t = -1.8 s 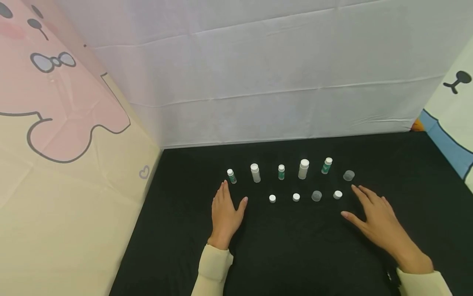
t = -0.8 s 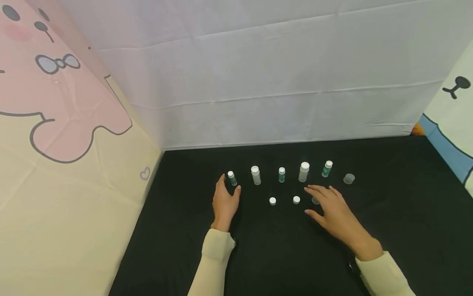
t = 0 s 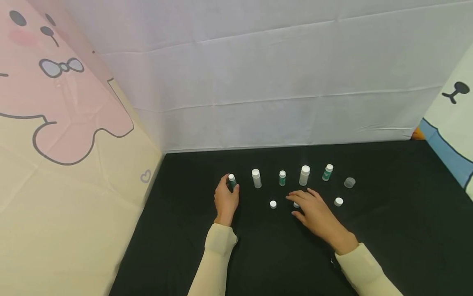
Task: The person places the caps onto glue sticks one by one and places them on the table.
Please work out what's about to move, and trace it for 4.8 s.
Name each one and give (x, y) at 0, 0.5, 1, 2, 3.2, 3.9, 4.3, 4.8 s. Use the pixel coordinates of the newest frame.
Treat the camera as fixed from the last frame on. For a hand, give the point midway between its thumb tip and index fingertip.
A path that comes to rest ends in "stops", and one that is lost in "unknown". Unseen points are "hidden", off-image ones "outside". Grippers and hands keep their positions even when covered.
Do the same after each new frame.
green glue stick: (233, 181) (233, 181) (234, 181) (246, 195) (260, 209) (266, 211) (268, 212) (270, 214)
small white cap: (296, 204) (296, 205) (295, 206) (294, 209) (282, 211) (279, 214) stops
left hand: (232, 179) (234, 180) (235, 180) (246, 193) (262, 208) (270, 212) (271, 212) (275, 214)
right hand: (289, 205) (289, 207) (293, 205) (292, 209) (280, 212) (277, 216) stops

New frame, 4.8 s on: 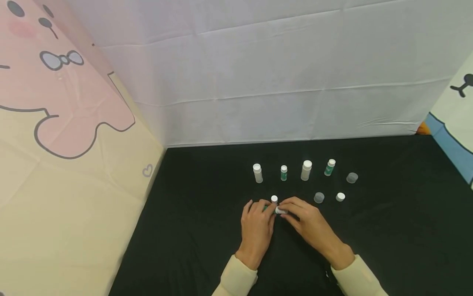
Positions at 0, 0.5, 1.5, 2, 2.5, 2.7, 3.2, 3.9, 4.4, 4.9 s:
green glue stick: (271, 210) (274, 213) (276, 219) (277, 219) (276, 218) (275, 217) (270, 214) (253, 208) (240, 204) (230, 203)
small white cap: (279, 210) (281, 214) (281, 219) (282, 219) (283, 217) (281, 216) (276, 213) (260, 205) (248, 202) (236, 199)
left hand: (276, 209) (278, 213) (279, 219) (276, 215) (278, 215) (277, 214) (273, 212) (254, 207) (243, 204) (232, 203)
right hand: (280, 213) (280, 216) (282, 222) (281, 220) (281, 218) (279, 218) (278, 216) (282, 217) (286, 218) (289, 217)

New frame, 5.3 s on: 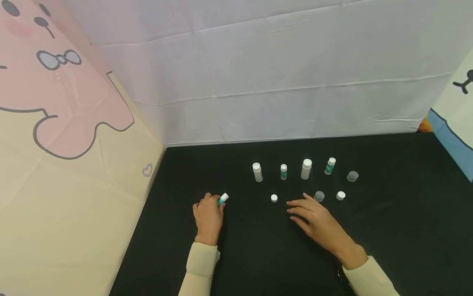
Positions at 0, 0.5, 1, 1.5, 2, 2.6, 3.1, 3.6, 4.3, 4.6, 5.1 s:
green glue stick: (220, 202) (211, 204) (208, 205) (207, 206) (207, 208) stops
small white cap: (225, 197) (215, 197) (209, 199) (209, 199) hidden hidden (209, 199) stops
left hand: (222, 202) (212, 205) (208, 206) (208, 206) (216, 192) (232, 180) (243, 176) (250, 174) (257, 170) (258, 172) (258, 174)
right hand: (290, 216) (295, 211) (301, 209) (305, 206) (306, 203) (315, 197) stops

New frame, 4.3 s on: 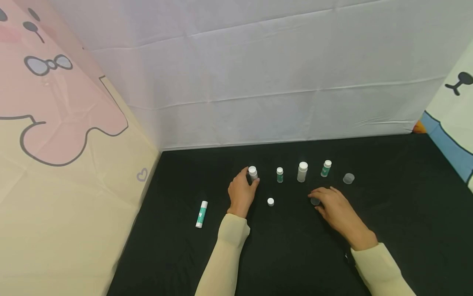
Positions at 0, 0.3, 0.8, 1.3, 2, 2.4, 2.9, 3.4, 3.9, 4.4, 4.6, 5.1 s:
large white glue stick: (253, 175) (253, 175) (252, 178) (255, 186) (260, 197) (262, 203) (265, 207) (269, 207) (273, 209) (277, 210) stops
translucent plastic cap: (315, 200) (315, 201) (315, 201) (312, 202) (306, 202) (299, 204) (290, 208) (285, 208) stops
left hand: (253, 173) (255, 175) (255, 178) (256, 184) (259, 196) (260, 201) (263, 204) (269, 206) (273, 206) (279, 208) stops
right hand: (313, 202) (313, 201) (312, 202) (310, 202) (305, 203) (299, 207) (288, 210) (285, 212) stops

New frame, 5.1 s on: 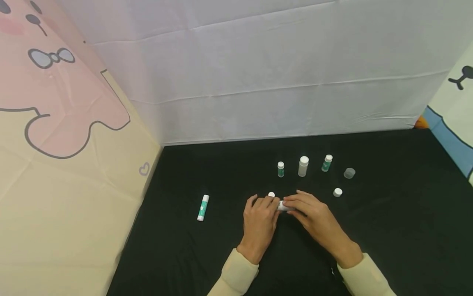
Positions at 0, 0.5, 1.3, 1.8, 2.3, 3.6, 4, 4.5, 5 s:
large white glue stick: (279, 206) (280, 207) (276, 207) (267, 203) (255, 201) (229, 201) (227, 203) (222, 204) (220, 205)
translucent plastic cap: (286, 206) (287, 208) (286, 207) (278, 200) (264, 196) (236, 193) (232, 194) (226, 196) (223, 196)
left hand: (279, 204) (281, 207) (278, 207) (270, 204) (258, 201) (231, 202) (227, 205) (221, 206) (220, 207)
right hand: (286, 207) (288, 209) (284, 208) (288, 204) (298, 202) (317, 194) (320, 193) (324, 191) (328, 191)

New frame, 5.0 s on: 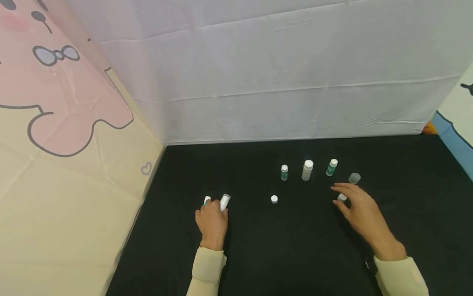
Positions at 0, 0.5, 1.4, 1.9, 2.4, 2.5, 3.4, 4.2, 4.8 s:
small white cap: (342, 197) (342, 197) (341, 199) (341, 200) (334, 198) (332, 198) (319, 198) (316, 200) (309, 204)
left hand: (221, 209) (220, 210) (239, 189) (249, 186) (258, 181) (259, 180) (271, 175) (277, 172) (282, 170)
right hand: (332, 195) (335, 197) (339, 201) (337, 200) (331, 198) (330, 198) (316, 198) (313, 200) (306, 206)

